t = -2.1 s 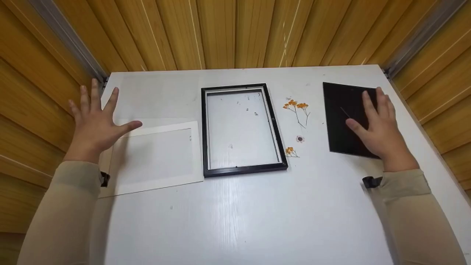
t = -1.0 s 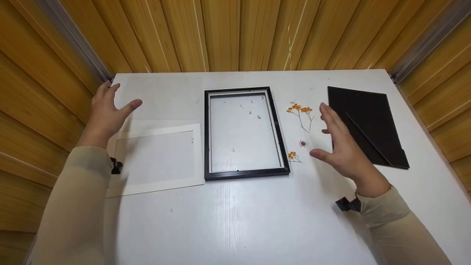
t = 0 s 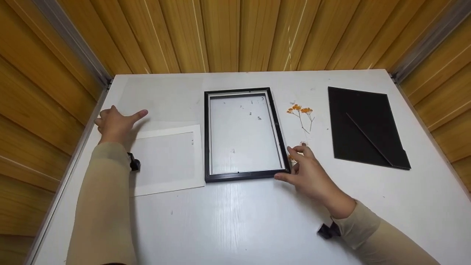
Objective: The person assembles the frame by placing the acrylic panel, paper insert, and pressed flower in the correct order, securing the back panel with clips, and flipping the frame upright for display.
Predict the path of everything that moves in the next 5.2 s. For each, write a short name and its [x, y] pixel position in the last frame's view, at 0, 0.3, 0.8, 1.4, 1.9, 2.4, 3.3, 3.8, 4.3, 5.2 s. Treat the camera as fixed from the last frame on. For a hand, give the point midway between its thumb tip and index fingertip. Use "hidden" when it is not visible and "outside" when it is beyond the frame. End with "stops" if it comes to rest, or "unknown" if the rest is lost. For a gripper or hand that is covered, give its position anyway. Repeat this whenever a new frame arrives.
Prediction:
clear acrylic panel: [157, 101] [157, 101] [156, 100] [154, 101] [153, 95] [155, 94] [181, 95] [211, 107] [227, 121] [236, 129]
left hand: [133, 111] [131, 116] [129, 119] [120, 106] [122, 100] [125, 105] [136, 94] [166, 95] [191, 102] [201, 110]

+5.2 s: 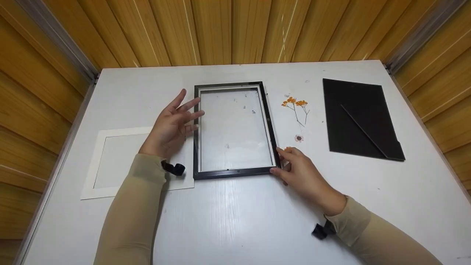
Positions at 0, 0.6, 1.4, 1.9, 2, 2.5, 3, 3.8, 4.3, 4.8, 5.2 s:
white paper mat insert: [139, 159] [139, 159] [139, 159] [139, 159] [139, 159] [139, 159] [139, 159] [137, 161] [131, 161] [137, 153] [135, 142]
left hand: [193, 104] [202, 111] [206, 121] [206, 121] [206, 121] [192, 114] [127, 120] [102, 136] [91, 132] [90, 129] [82, 123]

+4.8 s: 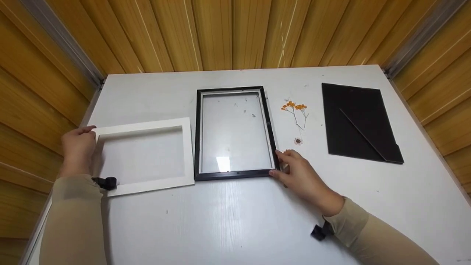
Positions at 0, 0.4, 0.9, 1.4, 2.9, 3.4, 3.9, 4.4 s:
white paper mat insert: [140, 155] [138, 145] [147, 131] [168, 103] [217, 107] [225, 119] [229, 123] [232, 126]
left hand: [95, 132] [88, 126] [93, 124] [118, 117] [186, 137] [198, 144] [202, 151] [202, 152]

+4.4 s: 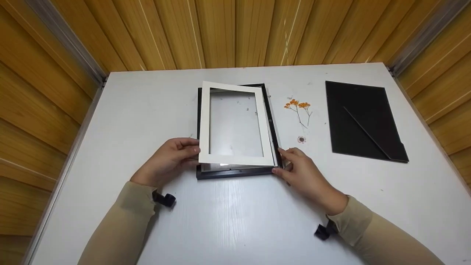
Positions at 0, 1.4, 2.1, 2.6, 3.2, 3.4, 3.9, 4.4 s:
small short-stemmed orange flower: hidden [292, 152] [292, 152] [293, 151] [291, 138] [279, 127] [241, 105] [225, 99]
right hand: [279, 161] [290, 154] [304, 160] [305, 162] [302, 150] [289, 139] [251, 116] [236, 109]

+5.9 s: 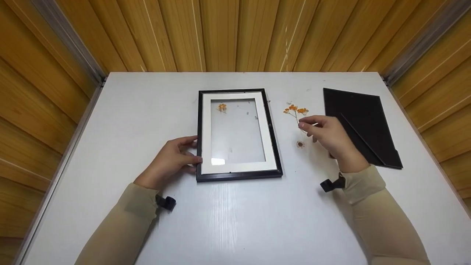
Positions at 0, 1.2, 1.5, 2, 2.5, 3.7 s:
round pink pressed flower: [300, 144] [300, 144] [300, 145] [300, 145] [297, 140] [243, 112]
right hand: [302, 125] [303, 145] [304, 149] [305, 149] [301, 143] [246, 114]

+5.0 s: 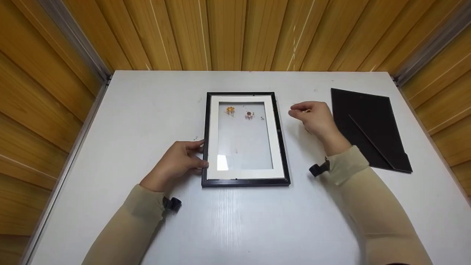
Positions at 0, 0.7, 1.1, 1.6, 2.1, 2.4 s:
long-stemmed orange flower sprig: hidden [301, 116] [301, 116] [300, 116] [301, 111] [292, 112]
right hand: [294, 112] [317, 127] [314, 136] [315, 137] [314, 137] [307, 138]

